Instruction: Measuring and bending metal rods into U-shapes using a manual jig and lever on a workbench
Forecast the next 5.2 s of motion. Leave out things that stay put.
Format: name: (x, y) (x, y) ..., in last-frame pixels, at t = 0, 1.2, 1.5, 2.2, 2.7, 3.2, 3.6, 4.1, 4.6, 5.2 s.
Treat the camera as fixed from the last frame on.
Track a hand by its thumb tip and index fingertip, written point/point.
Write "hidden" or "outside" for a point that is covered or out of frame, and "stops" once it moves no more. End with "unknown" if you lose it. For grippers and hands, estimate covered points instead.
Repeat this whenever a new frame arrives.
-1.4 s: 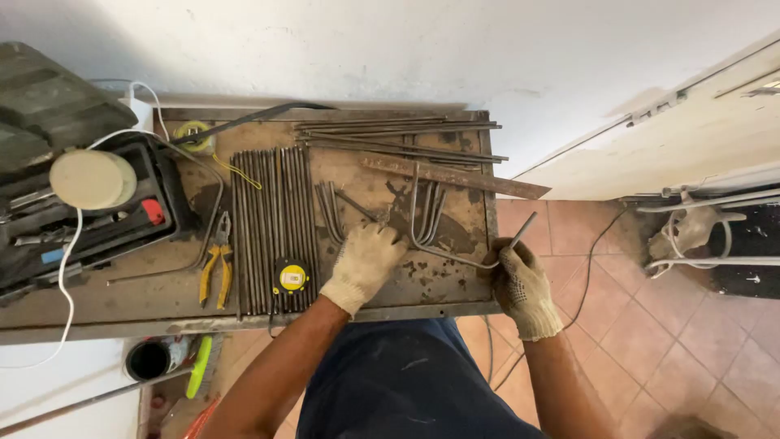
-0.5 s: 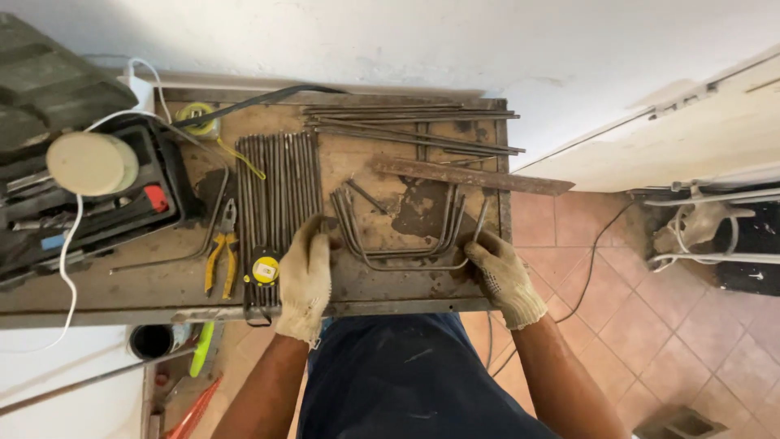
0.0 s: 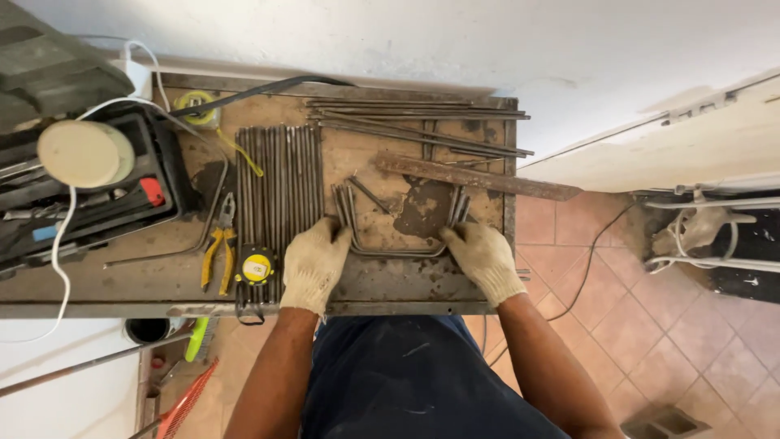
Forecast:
U-shaped bent metal rod: (397, 255) (396, 283) stops
U-shaped bent metal rod: (397, 254) (398, 291) (396, 287) stops
left hand: (349, 227)/(339, 233) (357, 256)/(333, 267) (355, 252)/(331, 264) (356, 250)/(331, 261) (353, 249)/(330, 260) stops
right hand: (442, 231)/(454, 244) (445, 260)/(457, 270) (445, 259)/(458, 270) (437, 256)/(452, 264) (434, 257)/(451, 266) stops

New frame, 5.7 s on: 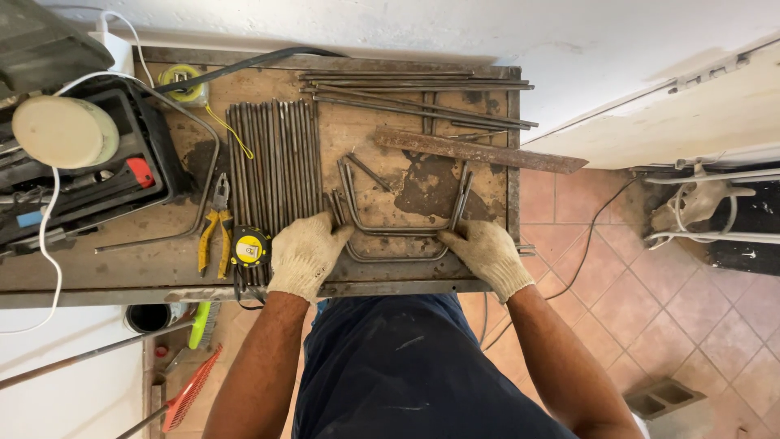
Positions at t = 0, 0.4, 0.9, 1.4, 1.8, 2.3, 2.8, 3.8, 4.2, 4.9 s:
U-shaped bent metal rod: (396, 260) (396, 259) (396, 260) (414, 244) (473, 234) (524, 240) (542, 258) (504, 253) (504, 252) (518, 257)
rusty metal lever bar: (480, 150) (480, 150) (480, 150) (480, 150) (480, 150) (480, 150) (480, 150) (476, 153) (499, 147) (549, 264)
left hand: (350, 228)/(328, 240) (351, 227)/(327, 242) (351, 228)/(329, 242) (400, 235)/(399, 224) (483, 208)/(497, 200) (530, 254)/(535, 243) (557, 269)/(535, 256) (527, 258)/(512, 256) (530, 257)/(512, 254) (516, 259)/(490, 258)
right hand: (438, 236)/(455, 249) (438, 235)/(454, 247) (439, 235)/(453, 243) (469, 236)/(469, 234) (527, 301)/(519, 283) (581, 325)/(562, 309) (578, 263)/(563, 256) (536, 186)/(543, 161) (550, 208)/(561, 198) (596, 311)/(595, 289)

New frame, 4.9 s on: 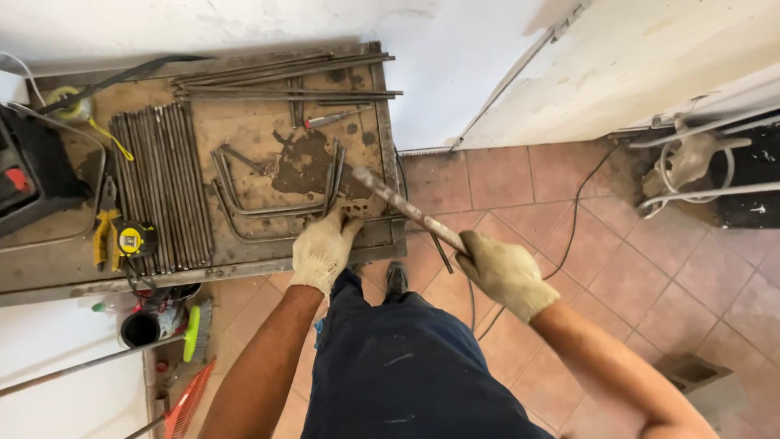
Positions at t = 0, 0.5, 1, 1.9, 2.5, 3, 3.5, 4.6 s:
rusty metal lever bar: (433, 227) (507, 289) (497, 343) (457, 310) (442, 300) (458, 333) (448, 189) (264, 89)
left hand: (362, 219)/(350, 223) (357, 222)/(342, 220) (360, 220)/(348, 207) (360, 219)/(342, 206) (359, 219)/(345, 236) (363, 218)/(351, 235) (309, 267)/(336, 232) (417, 263)/(404, 260)
right hand: (459, 263)/(465, 243) (516, 308)/(509, 319) (517, 378)/(513, 397) (459, 323)/(450, 338) (445, 332)/(439, 344) (464, 367)/(452, 370) (468, 237)/(469, 209) (446, 212)/(448, 208)

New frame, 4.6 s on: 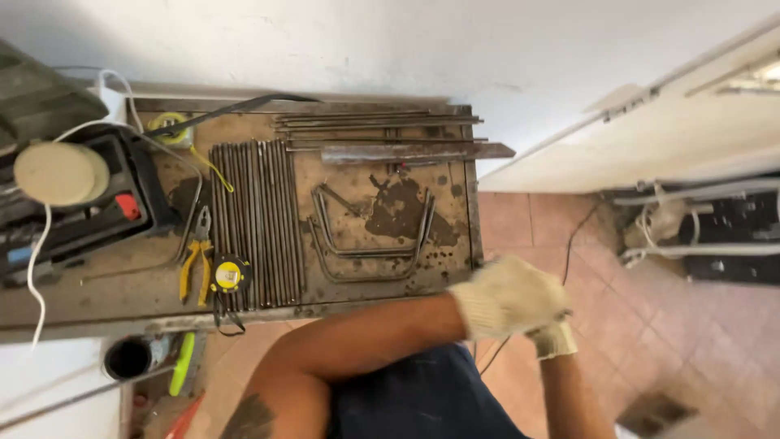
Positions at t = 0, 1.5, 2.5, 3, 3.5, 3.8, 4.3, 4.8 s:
U-shaped bent metal rod: hidden (365, 276) (362, 272) (352, 261) (352, 261) (352, 261) (365, 271) (374, 249)
U-shaped bent metal rod: (369, 279) (368, 281) (363, 274) (352, 262) (352, 262) (352, 262) (365, 272) (374, 251)
left hand: (547, 324)/(534, 320) (322, 251)/(306, 238) (322, 248)/(306, 233) (426, 299)/(424, 304) (479, 315)/(476, 320) (377, 275)/(370, 267) (331, 256)/(307, 265) (338, 238)/(320, 247)
right hand: (528, 267)/(526, 262) (411, 235)/(426, 244) (406, 242)/(424, 249) (454, 133)/(455, 145) (373, 50)/(375, 60) (417, 201)/(422, 196) (403, 260)/(423, 265) (410, 251)/(425, 257)

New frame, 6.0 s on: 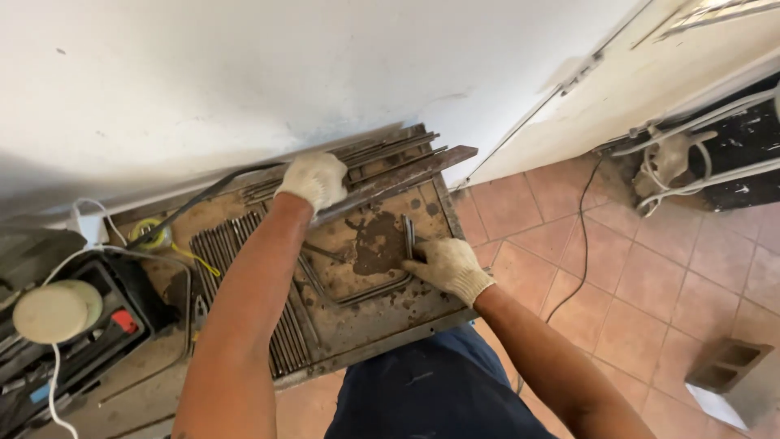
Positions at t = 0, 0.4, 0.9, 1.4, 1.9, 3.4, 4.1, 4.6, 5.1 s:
straight metal rod: (341, 180) (387, 232) (446, 293) (437, 285) (447, 278) (443, 290) stops
black and yellow tape measure: (234, 354) (234, 354) (234, 354) (234, 354) (234, 354) (428, 344) (363, 331) (338, 332) (340, 333)
left hand: (339, 187)/(332, 185) (360, 242)/(354, 233) (444, 313)/(433, 308) (439, 299)/(430, 292) (409, 301)/(393, 290) (476, 342)/(458, 351) (402, 320)/(384, 333) (371, 322)/(345, 335) (371, 320)/(360, 325)
right hand: (400, 263)/(419, 261) (432, 278)/(438, 267) (507, 284)/(510, 273) (508, 274)/(510, 266) (507, 276)/(501, 256) (549, 288)/(542, 280) (542, 258)/(539, 252) (548, 256)/(539, 251) (552, 253)/(542, 250)

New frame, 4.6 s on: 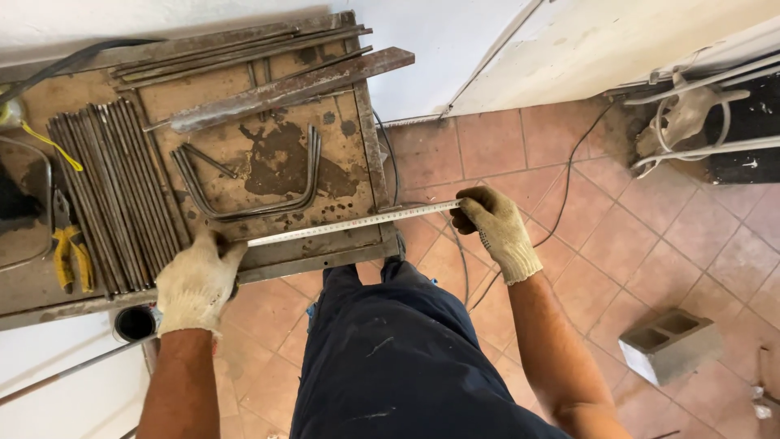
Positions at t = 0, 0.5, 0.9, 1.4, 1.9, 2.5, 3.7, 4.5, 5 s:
left hand: (245, 243)/(220, 253) (241, 241)/(236, 244) (245, 235)/(240, 243) (241, 236)/(233, 253) (246, 233)/(237, 247) (244, 231)/(229, 252) (241, 227)/(224, 253) (244, 231)/(228, 250) (236, 224)/(228, 245)

